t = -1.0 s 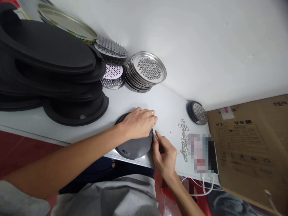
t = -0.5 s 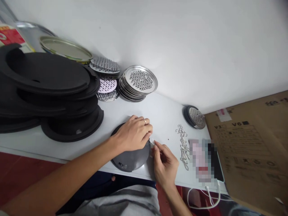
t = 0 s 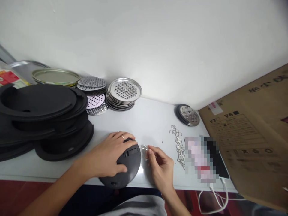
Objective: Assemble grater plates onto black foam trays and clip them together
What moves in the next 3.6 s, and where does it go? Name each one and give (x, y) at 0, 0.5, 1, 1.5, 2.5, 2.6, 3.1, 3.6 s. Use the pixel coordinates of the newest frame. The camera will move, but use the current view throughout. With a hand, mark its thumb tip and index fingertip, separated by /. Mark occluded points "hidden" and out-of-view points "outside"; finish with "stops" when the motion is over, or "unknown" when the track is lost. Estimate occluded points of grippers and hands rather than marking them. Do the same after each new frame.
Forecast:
black foam tray with grater plate: (121, 164) (128, 163) (125, 163) (126, 164) (124, 168) stops
metal clip: (144, 148) (141, 139) (138, 138) (137, 140) (136, 141) stops
left hand: (125, 166)/(138, 146) (135, 141)/(139, 137) (135, 132)/(139, 134) (131, 135)/(134, 139) (128, 138)/(131, 145) (129, 139)/(131, 144) (127, 141)/(132, 144) (131, 148)/(133, 145)
right hand: (149, 150)/(146, 148) (146, 140)/(142, 141) (143, 141)/(136, 140) (142, 145)/(135, 142) (140, 147)/(136, 151) stops

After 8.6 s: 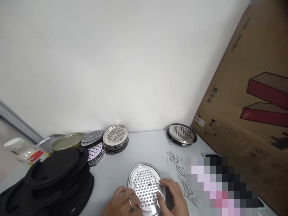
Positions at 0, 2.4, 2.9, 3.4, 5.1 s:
silver rimmed perforated lid: (146, 187) (156, 140) stops
flat perforated grater disc: hidden hidden hidden (170, 178) (142, 199)
gold round metal plate: (68, 142) (68, 142) (93, 162) (131, 194) (143, 198)
left hand: (140, 207)/(138, 212) (60, 134)/(58, 129) unknown

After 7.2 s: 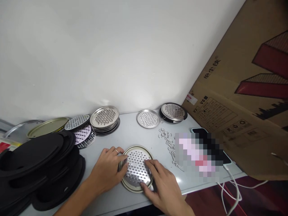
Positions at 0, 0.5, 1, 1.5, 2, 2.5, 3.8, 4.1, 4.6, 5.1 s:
left hand: (125, 161)/(128, 159) (129, 165)/(128, 162) (134, 186)/(129, 161) (135, 182)/(128, 161) (136, 184)/(129, 161) (133, 191)/(129, 159) (143, 161)/(143, 154) (144, 164)/(140, 157) (144, 167)/(143, 154) (135, 153)/(140, 144)
right hand: (146, 182)/(143, 162) (146, 183)/(144, 163) (146, 183)/(144, 163) (146, 182)/(144, 163) (148, 179)/(149, 157) (148, 178)/(150, 154) (141, 194)/(146, 159) (141, 194)/(146, 160) (140, 193)/(145, 161) (141, 191)/(145, 162)

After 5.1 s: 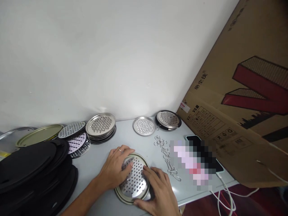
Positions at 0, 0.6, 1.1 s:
silver rimmed perforated lid: (144, 126) (144, 128) (138, 176)
left hand: (131, 161)/(136, 152) (141, 136)/(140, 136) (118, 160)/(119, 168)
right hand: (136, 204)/(141, 171) (141, 191)/(148, 173) (155, 177)/(154, 165)

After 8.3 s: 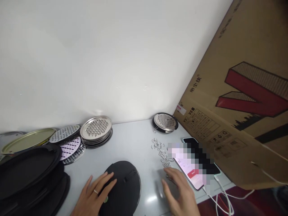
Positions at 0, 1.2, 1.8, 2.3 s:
black foam tray: (120, 188) (116, 178) stops
metal clip: hidden (169, 188) (152, 190) (141, 196)
small metal ring: hidden (153, 147) (142, 180) (135, 194)
left hand: (117, 215)/(118, 184) (155, 148)/(153, 143) (144, 175)/(144, 178) (139, 191)/(138, 196)
right hand: (163, 181)/(162, 171) (174, 187)/(171, 190) (155, 188)/(152, 190) (144, 196)/(143, 198)

